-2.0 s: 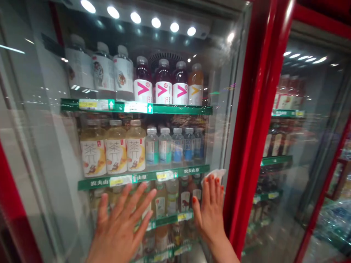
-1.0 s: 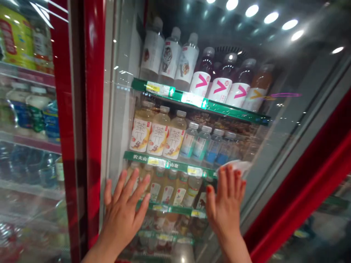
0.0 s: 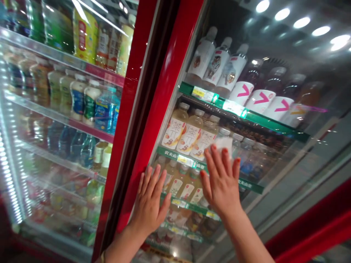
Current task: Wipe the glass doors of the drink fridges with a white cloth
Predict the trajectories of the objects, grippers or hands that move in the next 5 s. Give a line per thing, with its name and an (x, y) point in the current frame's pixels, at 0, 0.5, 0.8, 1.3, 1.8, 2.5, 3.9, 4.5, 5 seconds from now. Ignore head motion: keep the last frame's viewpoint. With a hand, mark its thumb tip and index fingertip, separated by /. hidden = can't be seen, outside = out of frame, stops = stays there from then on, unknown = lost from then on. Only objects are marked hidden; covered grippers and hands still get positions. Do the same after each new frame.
white cloth: (223, 148) (223, 117) (187, 167) (223, 197) (223, 211) (293, 216) (280, 216) (311, 195) (275, 182)
left hand: (164, 191)/(166, 172) (163, 193)/(159, 175) (165, 192)/(163, 177) (178, 189)/(190, 177) (189, 192)/(202, 177) (207, 194)/(223, 179) (198, 200)/(214, 186) (246, 199)/(271, 186) (223, 208)/(238, 194)
right hand: (201, 170)/(205, 151) (190, 151)/(192, 128) (175, 190)/(174, 169) (203, 205)/(212, 191) (203, 213)/(210, 199) (250, 214)/(281, 212) (244, 216)/(272, 212) (263, 197)/(297, 190) (239, 196)/(261, 185)

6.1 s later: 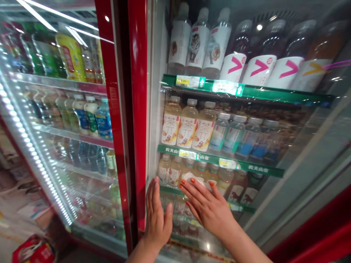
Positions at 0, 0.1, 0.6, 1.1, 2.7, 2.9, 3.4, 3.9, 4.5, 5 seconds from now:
white cloth: (191, 181) (207, 151) (191, 139) (240, 143) (252, 187) (344, 190) (337, 190) (255, 174) (186, 161) (168, 159)
left hand: (169, 199)/(158, 181) (163, 199)/(150, 182) (157, 197)/(144, 176) (175, 174)/(163, 157) (210, 182)/(215, 166) (210, 187)/(216, 170) (220, 185)/(224, 166) (185, 186)/(186, 170) (167, 192)/(159, 174) (162, 204)/(150, 182)
right hand: (184, 195)/(179, 180) (186, 173)/(185, 155) (173, 168)/(170, 149) (205, 168)/(213, 150) (239, 198)/(250, 186) (273, 197)/(303, 184) (276, 200)/(309, 187) (258, 185)/(290, 166) (180, 184)/(178, 167) (165, 183)/(162, 166)

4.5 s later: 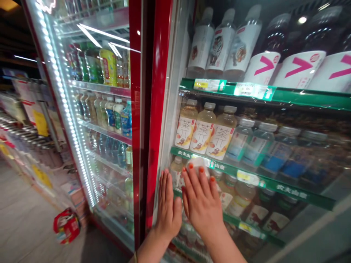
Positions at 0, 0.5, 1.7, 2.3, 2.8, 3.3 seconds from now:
white cloth: (198, 169) (179, 164) (346, 222) (325, 203) outside (317, 214)
left hand: (176, 198)/(169, 178) (170, 209)/(159, 184) (189, 191)/(186, 173) (225, 202)/(222, 178) (242, 211)/(255, 193) (216, 202)/(226, 187)
right hand: (189, 192)/(189, 173) (174, 188)/(173, 170) (269, 216)/(295, 203) (269, 211)/(305, 200) (300, 249)/(340, 244) (274, 225)/(308, 216)

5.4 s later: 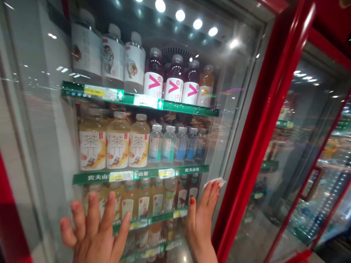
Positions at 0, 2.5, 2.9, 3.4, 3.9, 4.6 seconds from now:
white cloth: (215, 184) (208, 171) (214, 164) (198, 167) (144, 194) (145, 162)
left hand: (121, 217)/(109, 198) (118, 220)/(111, 202) (119, 219)/(111, 202) (119, 224)/(110, 203) (98, 229)/(84, 208) (78, 262)/(55, 242)
right hand: (189, 198)/(206, 183) (180, 192)/(198, 176) (184, 190)/(202, 172) (174, 200)/(189, 180) (139, 218)/(143, 195) (108, 200)/(113, 178)

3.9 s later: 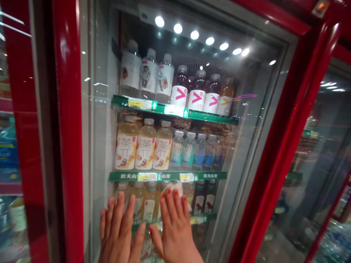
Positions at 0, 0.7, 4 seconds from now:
white cloth: (174, 193) (179, 163) (235, 195)
left hand: (137, 220)/(132, 199) (120, 248)/(108, 225) unknown
right hand: (169, 215)/(176, 193) (145, 195)/(155, 175) (209, 211)/(228, 198)

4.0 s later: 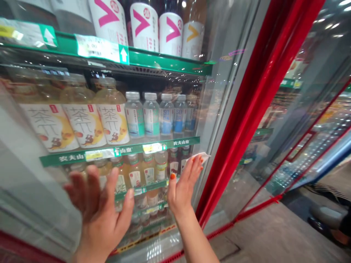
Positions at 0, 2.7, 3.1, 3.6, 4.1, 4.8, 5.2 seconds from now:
white cloth: (200, 159) (212, 163) (205, 177) (212, 159) (215, 158) (203, 148) (155, 159)
right hand: (173, 178)/(191, 164) (187, 183)/(204, 162) (180, 188)/(197, 170) (183, 180)/(202, 164) (188, 182)/(205, 163) (173, 171)/(187, 153) (137, 190)/(131, 168)

